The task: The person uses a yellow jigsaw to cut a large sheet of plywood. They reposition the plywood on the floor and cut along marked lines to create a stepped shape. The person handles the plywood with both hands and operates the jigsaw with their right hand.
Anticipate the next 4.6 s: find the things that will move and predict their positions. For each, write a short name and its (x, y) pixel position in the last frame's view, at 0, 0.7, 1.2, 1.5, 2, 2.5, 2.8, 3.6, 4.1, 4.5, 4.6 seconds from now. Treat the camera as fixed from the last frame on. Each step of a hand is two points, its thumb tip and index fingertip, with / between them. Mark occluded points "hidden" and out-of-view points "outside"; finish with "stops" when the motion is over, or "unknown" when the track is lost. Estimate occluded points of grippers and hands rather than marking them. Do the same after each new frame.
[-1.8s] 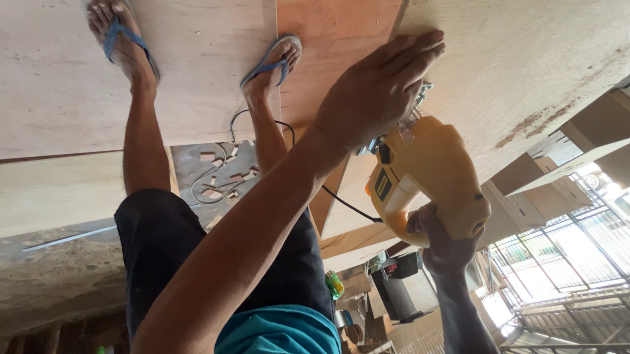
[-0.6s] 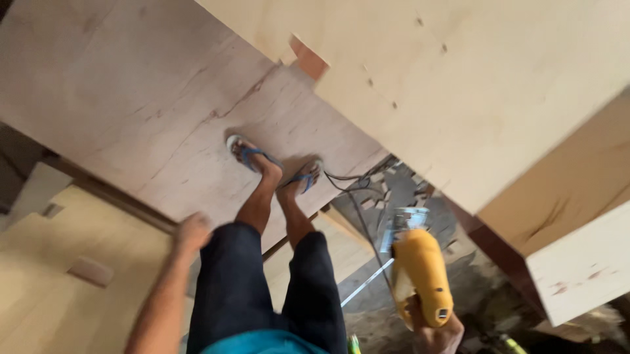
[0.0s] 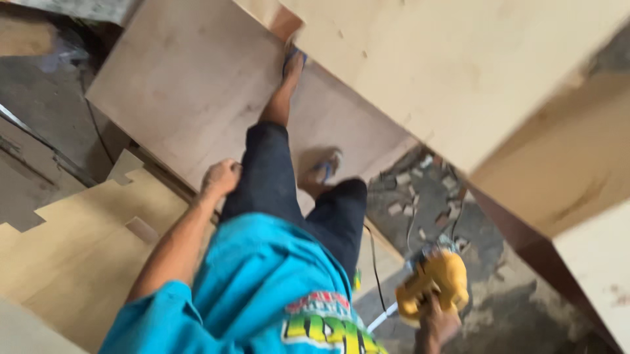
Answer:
yellow jigsaw: (433, 282) (416, 328) (394, 216) (385, 195) (387, 196) (387, 203) (394, 197) (402, 207) (413, 195) stops
left hand: (241, 163)/(236, 163) (243, 186)/(239, 182) (390, 133)/(393, 126) (393, 144)/(392, 135) (397, 134)/(395, 130) (395, 135)/(396, 132) (397, 137)/(396, 133) (410, 135)/(400, 136) (418, 136)/(408, 136) (419, 132)/(413, 132) (418, 132)/(412, 132)
right hand: (429, 290)/(433, 287) (411, 334)/(414, 332) (379, 243)/(387, 241) (370, 213)/(374, 215) (371, 215)/(378, 214) (372, 221)/(382, 220) (380, 213)/(386, 210) (387, 228)/(394, 219) (404, 213)/(410, 205) stops

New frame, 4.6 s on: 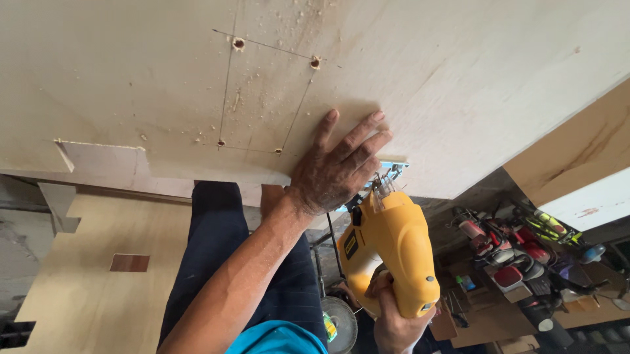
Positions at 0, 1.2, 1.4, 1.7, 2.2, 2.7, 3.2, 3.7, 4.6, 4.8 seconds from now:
yellow jigsaw: (389, 246) (386, 244) (374, 247) (346, 252) (367, 255) (373, 252) (384, 252) (400, 247) stops
left hand: (379, 165)/(371, 161) (378, 159)/(374, 156) (370, 162)/(359, 168) (348, 153)/(349, 153) (340, 124)/(345, 119) (375, 192)/(365, 188) (375, 183)/(366, 190) (384, 164)/(380, 174) (386, 171)/(385, 175) (385, 170)/(386, 175)
right hand: (380, 283)/(385, 274) (377, 285)/(380, 276) (363, 283)/(368, 270) (336, 288)/(341, 277) (355, 283)/(361, 274) (361, 286)/(367, 277) (372, 286)/(378, 277) (388, 281)/(395, 272) stops

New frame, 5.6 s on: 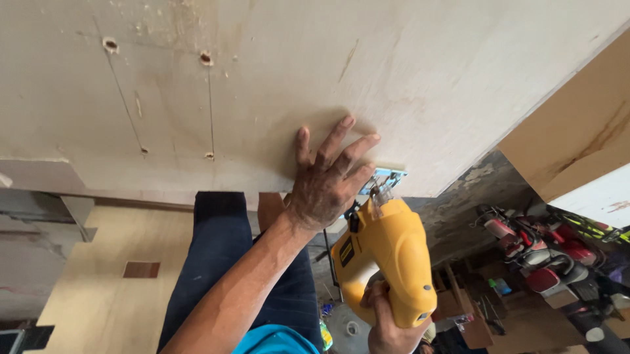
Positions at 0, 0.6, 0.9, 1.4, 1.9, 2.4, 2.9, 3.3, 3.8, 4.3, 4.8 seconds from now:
yellow jigsaw: (385, 251) (388, 252) (389, 251) (395, 248) (391, 250) (398, 247) (391, 251) (388, 252) (391, 252) (405, 244) (406, 242)
left hand: (370, 170)/(366, 176) (374, 168)/(371, 174) (376, 168)/(370, 174) (370, 163)/(362, 174) (375, 164)/(365, 179) (376, 158)/(366, 176) (377, 164)/(366, 178) (382, 165)/(368, 180) (380, 165)/(369, 181) (383, 158)/(380, 165) (392, 156)/(388, 161)
right hand: (377, 290)/(385, 277) (381, 290)/(388, 276) (380, 290)/(390, 276) (388, 287)/(391, 279) (383, 291)/(386, 285) (392, 285)/(393, 280) (384, 292)/(387, 283) (382, 294)/(393, 278) (383, 291)/(390, 281) (400, 284)/(403, 280) (404, 277)/(407, 272)

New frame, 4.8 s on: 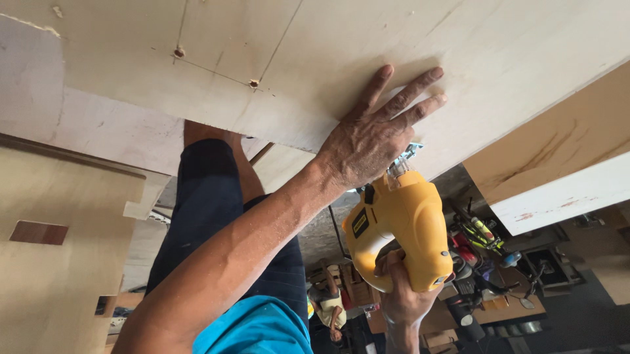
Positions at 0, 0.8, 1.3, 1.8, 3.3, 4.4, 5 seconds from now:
yellow jigsaw: (399, 222) (391, 226) (397, 225) (398, 227) (487, 187) (558, 137) (523, 149)
left hand: (404, 137)/(397, 142) (401, 135)/(386, 143) (405, 135)/(395, 139) (402, 136)/(396, 140) (414, 123)/(400, 121) (407, 112)/(398, 92) (409, 104)/(400, 91)
right hand: (391, 255)/(397, 251) (385, 263)/(396, 249) (388, 260)/(395, 253) (391, 257)/(400, 250) (491, 228)/(501, 222) (580, 188)/outside (542, 199)/(554, 189)

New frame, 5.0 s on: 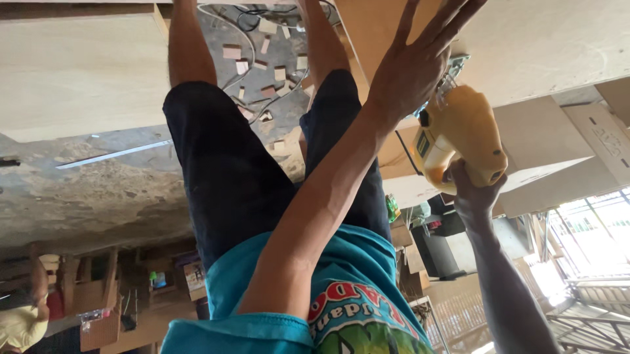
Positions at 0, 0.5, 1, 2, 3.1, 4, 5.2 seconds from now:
left hand: (436, 53)/(434, 39) (434, 51)/(434, 41) (434, 52)/(436, 36) (448, 47)/(449, 27) (451, 57)/(454, 37) (447, 56)/(445, 48) (448, 61)/(448, 54)
right hand: (451, 168)/(462, 161) (450, 171)/(450, 165) (445, 178)/(448, 169) (447, 176)/(453, 167) (451, 170)/(459, 164) (457, 168)/(466, 163) (461, 168)/(480, 158)

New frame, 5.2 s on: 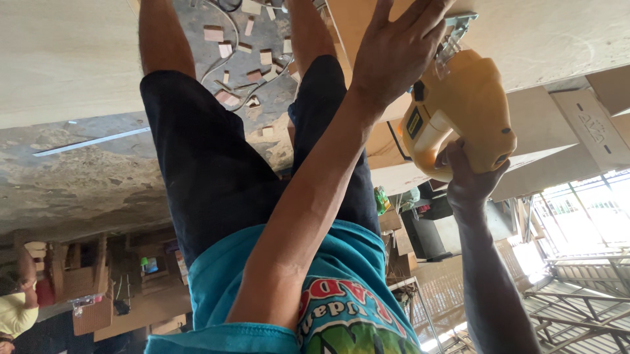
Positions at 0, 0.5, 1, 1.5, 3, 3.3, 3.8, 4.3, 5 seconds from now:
yellow jigsaw: (458, 107) (457, 106) (456, 107) (409, 98) (242, 242) (244, 225) (351, 184) (356, 54) outside
right hand: (449, 147)/(469, 136) (449, 148)/(477, 137) (447, 143)/(466, 131) (396, 142)/(403, 133) (236, 247)/(235, 247) (246, 232)/(241, 230) (328, 210)/(329, 201) (335, 94)/(332, 94) outside

